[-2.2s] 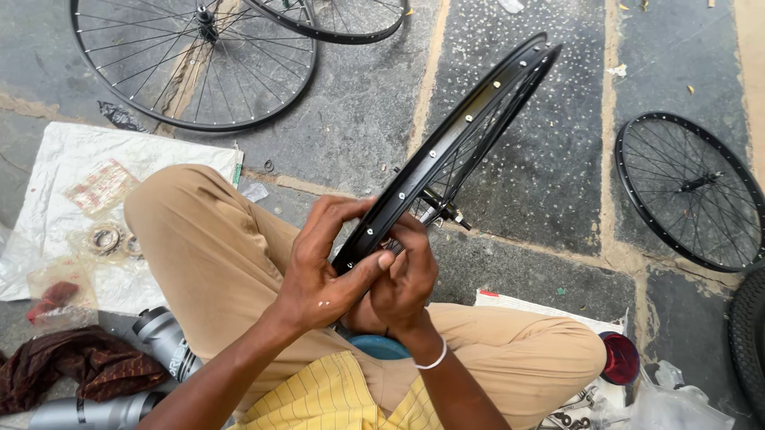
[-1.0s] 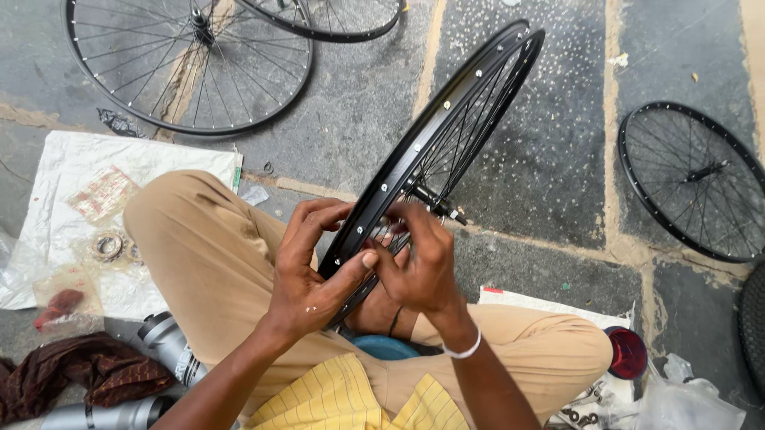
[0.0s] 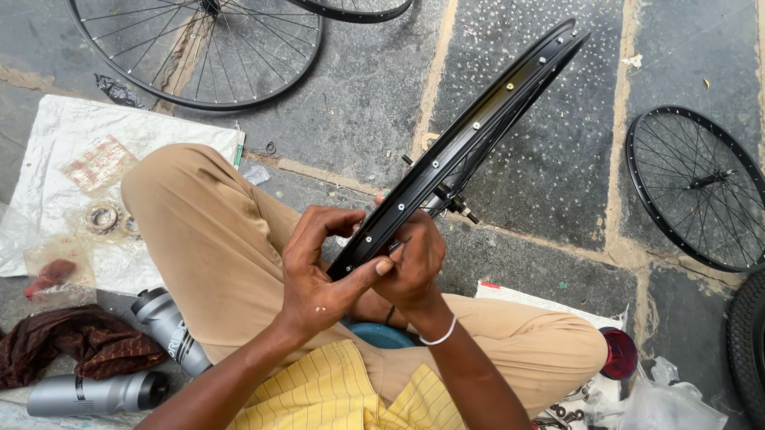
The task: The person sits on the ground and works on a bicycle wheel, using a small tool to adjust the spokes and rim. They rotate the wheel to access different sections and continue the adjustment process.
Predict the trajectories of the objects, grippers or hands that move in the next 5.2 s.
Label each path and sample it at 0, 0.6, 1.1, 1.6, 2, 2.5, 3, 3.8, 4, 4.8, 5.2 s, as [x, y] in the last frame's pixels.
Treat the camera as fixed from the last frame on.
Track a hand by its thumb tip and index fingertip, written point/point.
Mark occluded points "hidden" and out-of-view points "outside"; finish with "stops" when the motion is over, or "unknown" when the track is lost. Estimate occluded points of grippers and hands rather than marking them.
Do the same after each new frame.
black spoked bicycle wheel: [452, 170] [449, 165] [443, 167] [439, 168] [445, 165] [461, 167] [450, 178] [457, 167] [452, 168] [443, 174] [477, 178]
small round metal spoke wrench: [393, 247] [395, 241] [397, 237] [404, 227] [408, 220] [414, 231] [413, 231] [411, 232] [404, 231] [505, 233] [553, 233]
left hand: [384, 265]/[359, 220] [413, 224]/[402, 181] [383, 253]/[362, 217] [397, 232]/[375, 173] [385, 245]/[368, 202] [400, 253]/[378, 201] [421, 233]/[397, 167] [394, 247]/[370, 200] [388, 250]/[369, 215] [412, 220]/[397, 173] [458, 237]/[443, 207]
right hand: [362, 234]/[386, 214] [409, 244]/[430, 228] [392, 250]/[382, 202] [390, 231]/[391, 218] [389, 219]/[395, 193] [384, 220]/[404, 195] [387, 238]/[407, 219] [397, 238]/[402, 203] [387, 245]/[383, 199] [390, 234]/[403, 217] [549, 243]/[551, 239]

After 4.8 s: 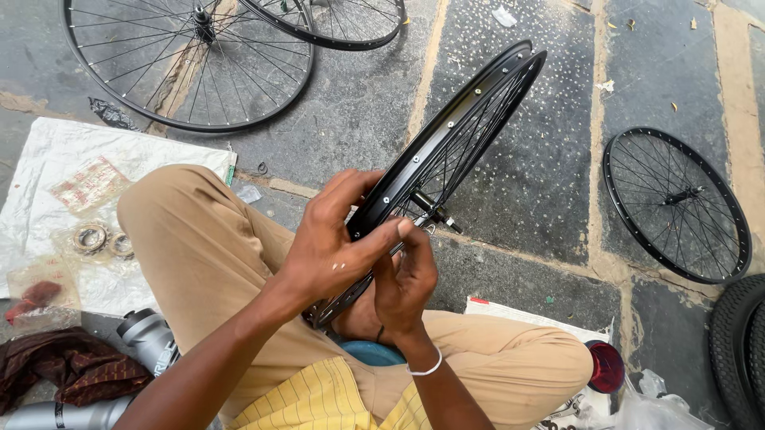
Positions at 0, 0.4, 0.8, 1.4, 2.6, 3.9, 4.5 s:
black spoked bicycle wheel: [430, 185] [474, 199] [491, 210] [458, 215] [469, 220] [463, 214] [475, 171]
small round metal spoke wrench: [490, 241] [535, 241] hidden hidden [517, 217] [514, 212] [514, 208]
left hand: [402, 229]/[386, 184] [446, 245]/[431, 217] [536, 261]/[504, 232] [427, 239]/[415, 195] [420, 195]/[424, 201] [419, 193]/[423, 197] [513, 201]/[487, 115]
right hand: [379, 244]/[392, 227] [532, 250]/[534, 246] [569, 207]/[586, 209] [528, 210]/[514, 207] [536, 215]/[520, 218] [532, 210]/[516, 215] [532, 204]/[520, 210]

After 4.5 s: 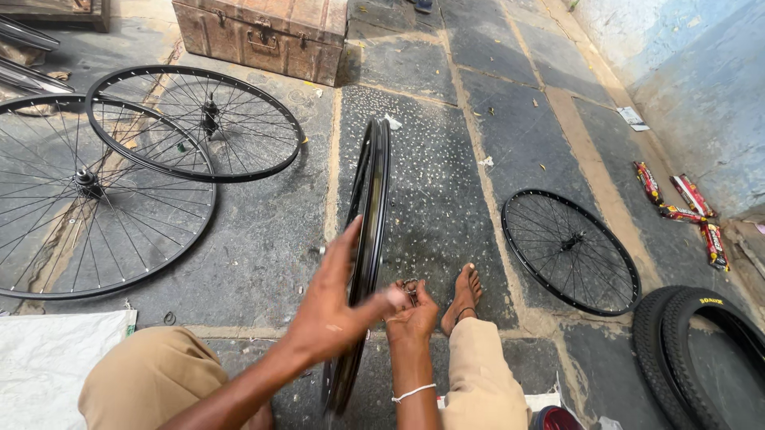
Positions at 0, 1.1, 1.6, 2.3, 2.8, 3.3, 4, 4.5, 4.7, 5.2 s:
black spoked bicycle wheel: [362, 269] [256, 147] [202, 158] [266, 140] stops
black spoked bicycle wheel: [570, 248] [570, 248] [570, 248] [570, 248] [570, 248] [504, 244] [432, 202] [402, 247] [372, 237] [404, 142]
small round metal spoke wrench: [409, 290] hidden hidden hidden [458, 279] [484, 306] [470, 180] [529, 176] [486, 294] [380, 294]
left hand: [385, 288]/[349, 225] [210, 105]/[196, 113] [120, 173]/[114, 184] [285, 255]/[277, 235] [286, 320]/[288, 291] [260, 341]/[266, 308] [236, 305]/[247, 254] [322, 271]/[313, 255] [313, 282]/[307, 268] [345, 288]/[332, 246]
right hand: [421, 283]/[413, 291] [446, 367]/[435, 370] [438, 344]/[433, 350] [452, 312]/[448, 320] [451, 285]/[462, 274] [487, 306]/[490, 300] [462, 185]/[475, 175] [516, 172]/[521, 180] [507, 274]/[501, 283] [394, 293]/[383, 292]

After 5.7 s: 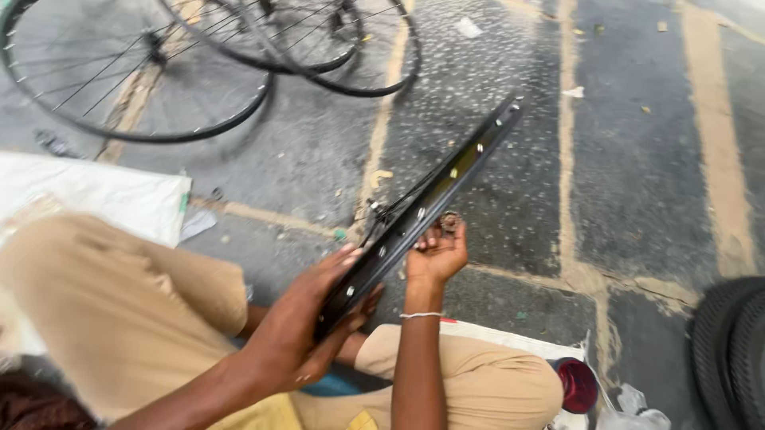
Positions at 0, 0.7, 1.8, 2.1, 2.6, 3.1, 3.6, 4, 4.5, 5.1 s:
black spoked bicycle wheel: [409, 221] [342, 239] [364, 239] [353, 242] [339, 243] [339, 247] [339, 247] [342, 259] [321, 253] [322, 257]
small round metal spoke wrench: [449, 222] [436, 236] [228, 301] [200, 300] [195, 295] [186, 302] [190, 296] [268, 275] [198, 301] [200, 307]
left hand: [348, 320]/[343, 269] [330, 290]/[313, 239] [189, 300]/[190, 274] [158, 295]/[171, 287] [147, 292]/[159, 291] [145, 302]/[157, 296] [148, 297]/[158, 292] [174, 252]/[197, 243] [143, 304]/[165, 288] [157, 308]/[176, 294]
right hand: [466, 223]/[450, 220] [462, 228]/[448, 229] [239, 310]/[231, 294] [207, 311]/[200, 271] [196, 313]/[195, 292] [206, 304]/[197, 256] [190, 335]/[189, 296] [258, 294]/[275, 274] [202, 333]/[207, 287] [202, 323]/[208, 302]

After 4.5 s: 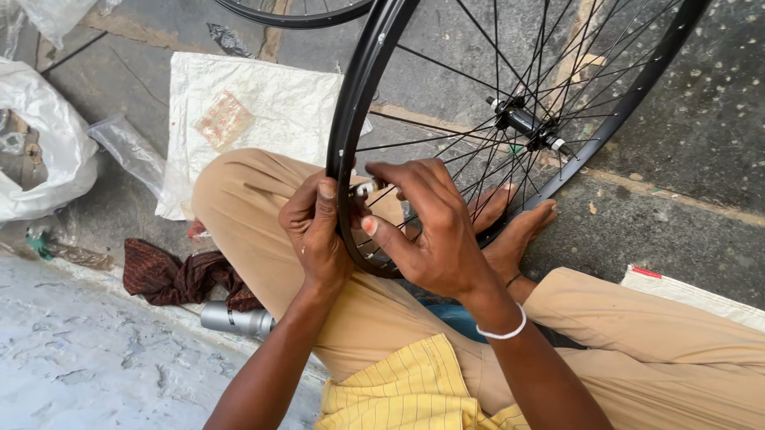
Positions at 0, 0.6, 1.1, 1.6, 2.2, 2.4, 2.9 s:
left hand: [325, 184]/[345, 172] [335, 189]/[353, 179] [333, 187]/[348, 180] [335, 188]/[353, 187] [329, 183]/[345, 183] [329, 186]/[346, 189] [335, 181]/[348, 178]
right hand: [371, 221]/[377, 173] [370, 211]/[376, 189] [386, 188]/[365, 152] [367, 201]/[387, 181] [373, 196]/[370, 180] [380, 181]/[373, 166] [371, 207]/[380, 187]

